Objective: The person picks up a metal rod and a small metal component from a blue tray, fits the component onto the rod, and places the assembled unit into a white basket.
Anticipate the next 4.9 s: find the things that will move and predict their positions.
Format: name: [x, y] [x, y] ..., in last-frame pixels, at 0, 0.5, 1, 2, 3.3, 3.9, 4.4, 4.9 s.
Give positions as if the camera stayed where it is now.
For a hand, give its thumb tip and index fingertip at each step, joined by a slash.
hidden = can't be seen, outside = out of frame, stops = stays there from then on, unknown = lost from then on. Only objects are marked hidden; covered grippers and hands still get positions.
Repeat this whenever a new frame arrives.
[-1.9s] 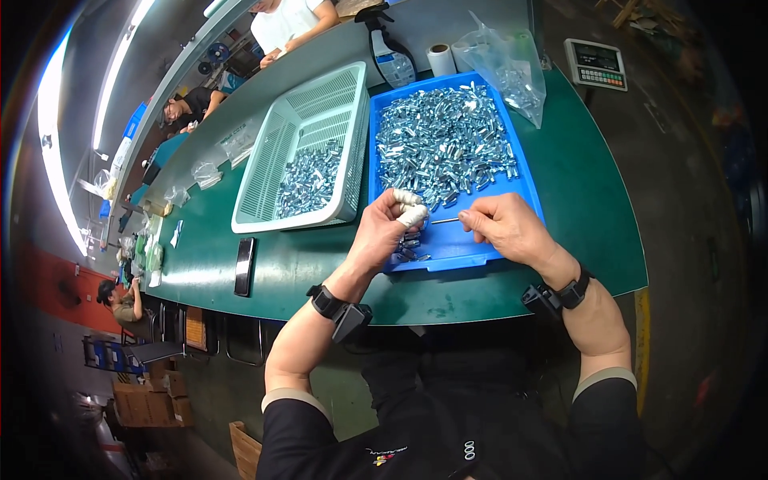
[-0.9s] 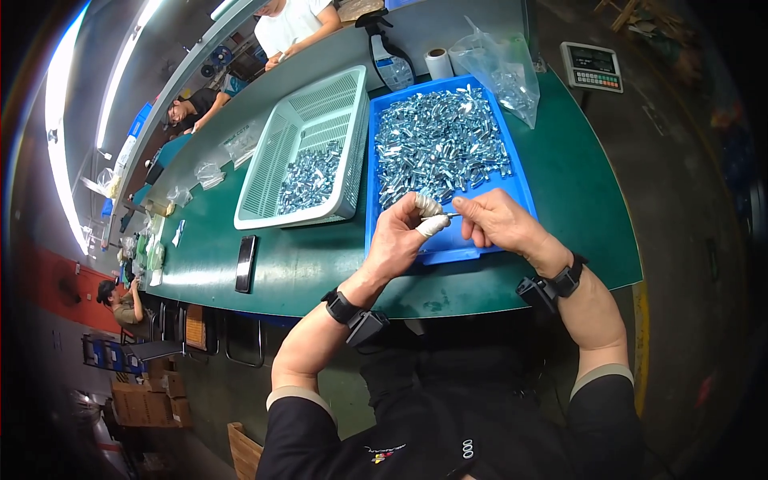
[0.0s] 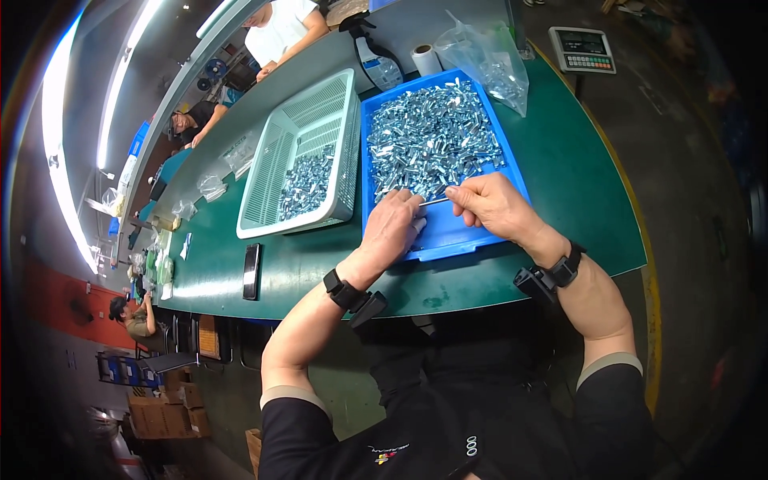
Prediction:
left hand: [419, 222]/[417, 208] [404, 201]/[405, 194] [410, 201]/[408, 196] [409, 239]/[410, 225] [435, 208]/[433, 204] [397, 215]/[402, 200] [423, 221]/[419, 212] [427, 222]/[424, 212]

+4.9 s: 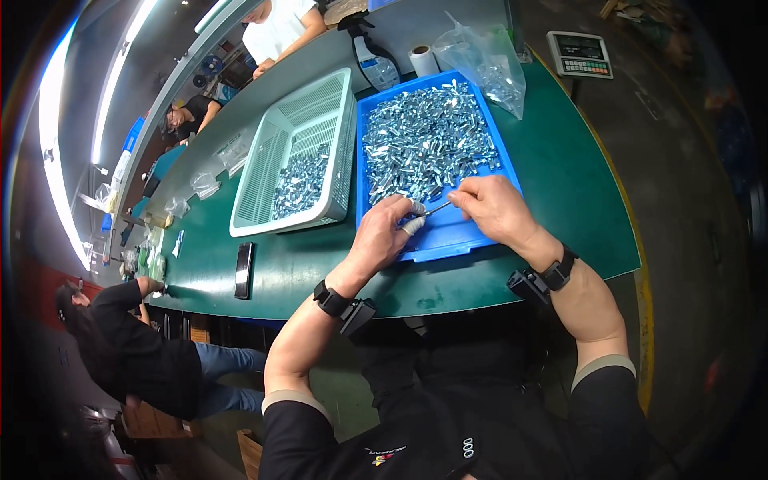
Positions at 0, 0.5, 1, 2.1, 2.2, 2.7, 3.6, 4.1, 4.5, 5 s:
thin metal rod: [440, 208] [432, 210] [453, 207] [443, 199] [441, 207] [439, 211] [446, 205] [448, 211] [445, 190] [433, 213]
small silver metal component: hidden hidden hidden hidden hidden [426, 218] [439, 208] [444, 214] hidden hidden
left hand: [420, 223]/[418, 213] [423, 222]/[420, 210] [433, 222]/[428, 213] [404, 235]/[397, 226] [408, 235]/[401, 227] [425, 228]/[420, 217] [441, 218]/[432, 210] [442, 224]/[436, 213] [331, 189]/[322, 174] [396, 232]/[392, 225]
right hand: [449, 193]/[463, 209] [445, 199]/[457, 217] [458, 193]/[473, 220] [456, 185]/[462, 201] [452, 193]/[459, 206] [448, 201]/[455, 209] [451, 192]/[460, 213] [444, 200]/[458, 226] [459, 169]/[464, 200] [445, 206]/[452, 216]

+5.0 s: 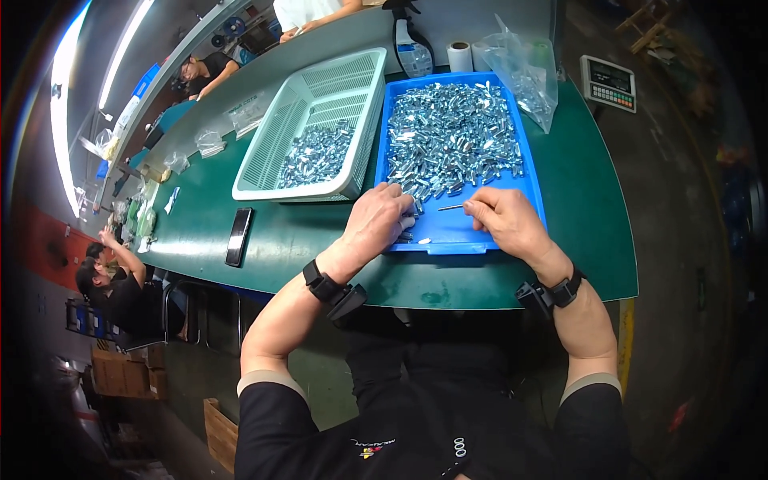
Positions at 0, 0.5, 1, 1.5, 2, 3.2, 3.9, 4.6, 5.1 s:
thin metal rod: [452, 208] [451, 212] [453, 207] [462, 212] [467, 185] [460, 214] [458, 198] [453, 207] [464, 209]
small silver metal component: hidden [418, 212] [438, 209] [457, 214] hidden hidden hidden hidden hidden
small silver metal component: hidden hidden hidden hidden hidden hidden hidden [437, 210] [457, 210]
left hand: [409, 220]/[406, 212] [413, 222]/[414, 212] [436, 218]/[432, 209] [454, 223]/[448, 214] [364, 168]/[362, 156] [454, 221]/[451, 210] [402, 208]/[408, 196] [433, 218]/[433, 203] [451, 218]/[454, 200]
right hand: [467, 203]/[470, 214] [463, 208]/[469, 219] [466, 200]/[469, 217] [463, 200]/[473, 230] [483, 172]/[480, 203] [463, 199]/[470, 225] [474, 182]/[474, 209] [467, 196]/[468, 214] [464, 196]/[471, 228]

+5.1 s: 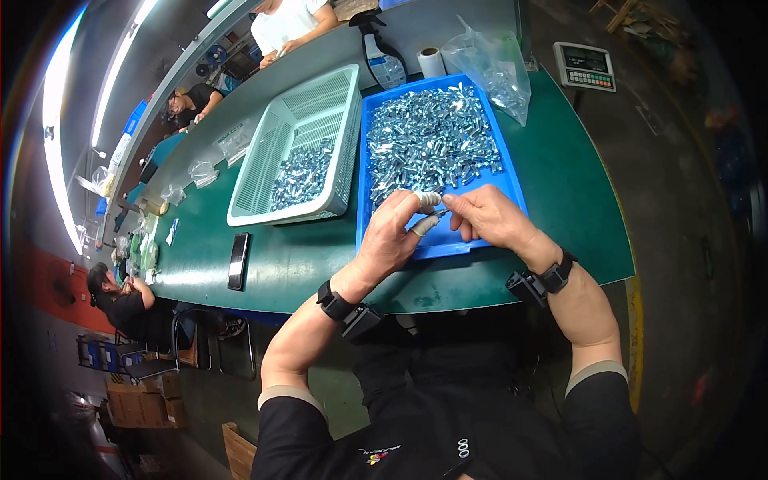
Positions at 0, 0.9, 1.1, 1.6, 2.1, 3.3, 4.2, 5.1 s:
thin metal rod: [445, 211] [433, 206] [435, 209] [433, 213] [441, 211] [435, 199] [438, 199] [447, 203]
small silver metal component: hidden hidden [403, 221] [417, 216] [432, 216] hidden hidden hidden
left hand: [433, 222]/[434, 204] [387, 230]/[385, 224] [396, 228]/[396, 218] [415, 224]/[410, 215] [431, 224]/[424, 215] [393, 246]/[393, 234] [417, 210]/[414, 201] [423, 215]/[420, 205]
right hand: [443, 199]/[455, 229] [445, 190]/[452, 216] [444, 198]/[451, 218] [444, 199]/[451, 219] [443, 198]/[455, 226] [449, 188]/[456, 206] [453, 194]/[455, 205] [463, 192]/[466, 208]

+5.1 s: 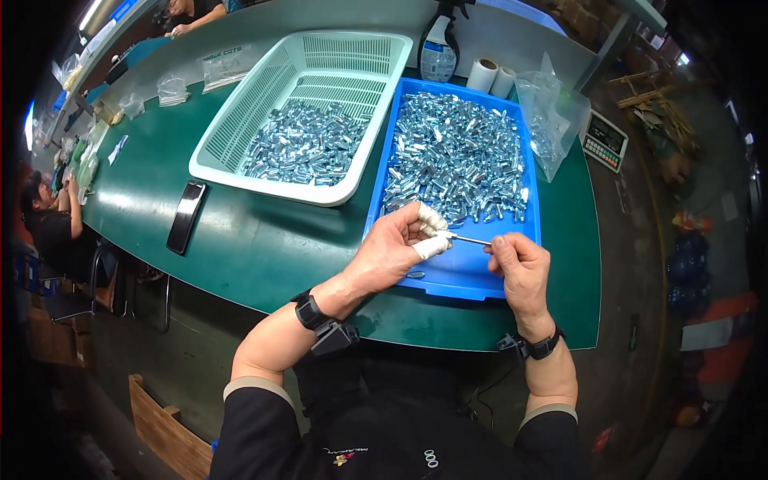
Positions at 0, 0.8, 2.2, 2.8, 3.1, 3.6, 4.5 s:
thin metal rod: [473, 240] [472, 253] [458, 249] [456, 250] [458, 248] [463, 247] [470, 232]
small silver metal component: [445, 235] [450, 251] hidden hidden hidden hidden hidden
small silver metal component: hidden hidden [430, 255] [433, 238] [436, 238] [438, 244] hidden
left hand: [447, 245]/[445, 232] [443, 258]/[440, 248] [425, 256]/[424, 244] [430, 233]/[437, 218] [434, 235]/[439, 221] [431, 251]/[434, 236] [410, 275]/[415, 248]
right hand: [497, 237]/[488, 250] [491, 248]/[484, 260] [480, 245]/[477, 257] [476, 248]/[476, 258] [479, 245]/[477, 255] [482, 243]/[476, 256] [494, 233]/[482, 257]

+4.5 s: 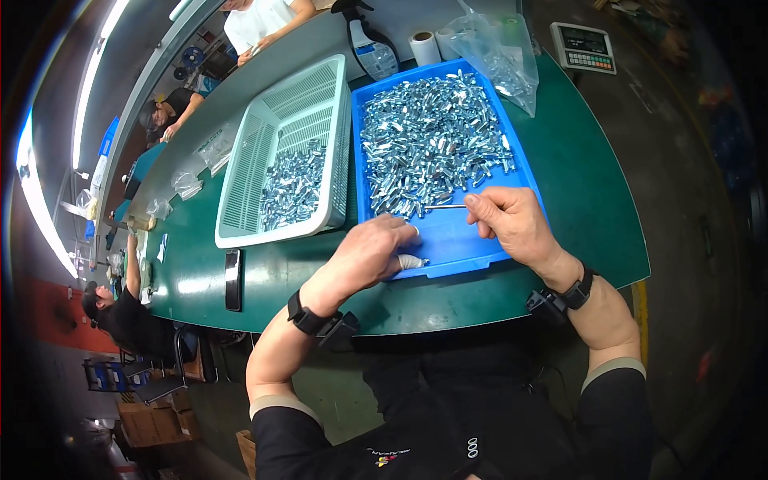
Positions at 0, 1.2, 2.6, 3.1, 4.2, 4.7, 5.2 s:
thin metal rod: [446, 206] [445, 217] [445, 210] [435, 232] [447, 234] [445, 215] [442, 220]
small silver metal component: [424, 262] [419, 224] hidden hidden hidden hidden hidden
small silver metal component: hidden hidden hidden [398, 226] [438, 236] hidden hidden
left hand: [418, 265]/[414, 239] [414, 227]/[408, 221] [381, 260]/[390, 248] [393, 230]/[393, 218] [431, 244]/[427, 231] [320, 199]/[312, 177] [395, 232]/[390, 223]
right hand: [468, 197]/[473, 225] [465, 208]/[466, 220] [465, 199]/[469, 227] [454, 222]/[460, 238] [452, 228]/[461, 250] [467, 202]/[470, 227] [460, 211]/[464, 227]

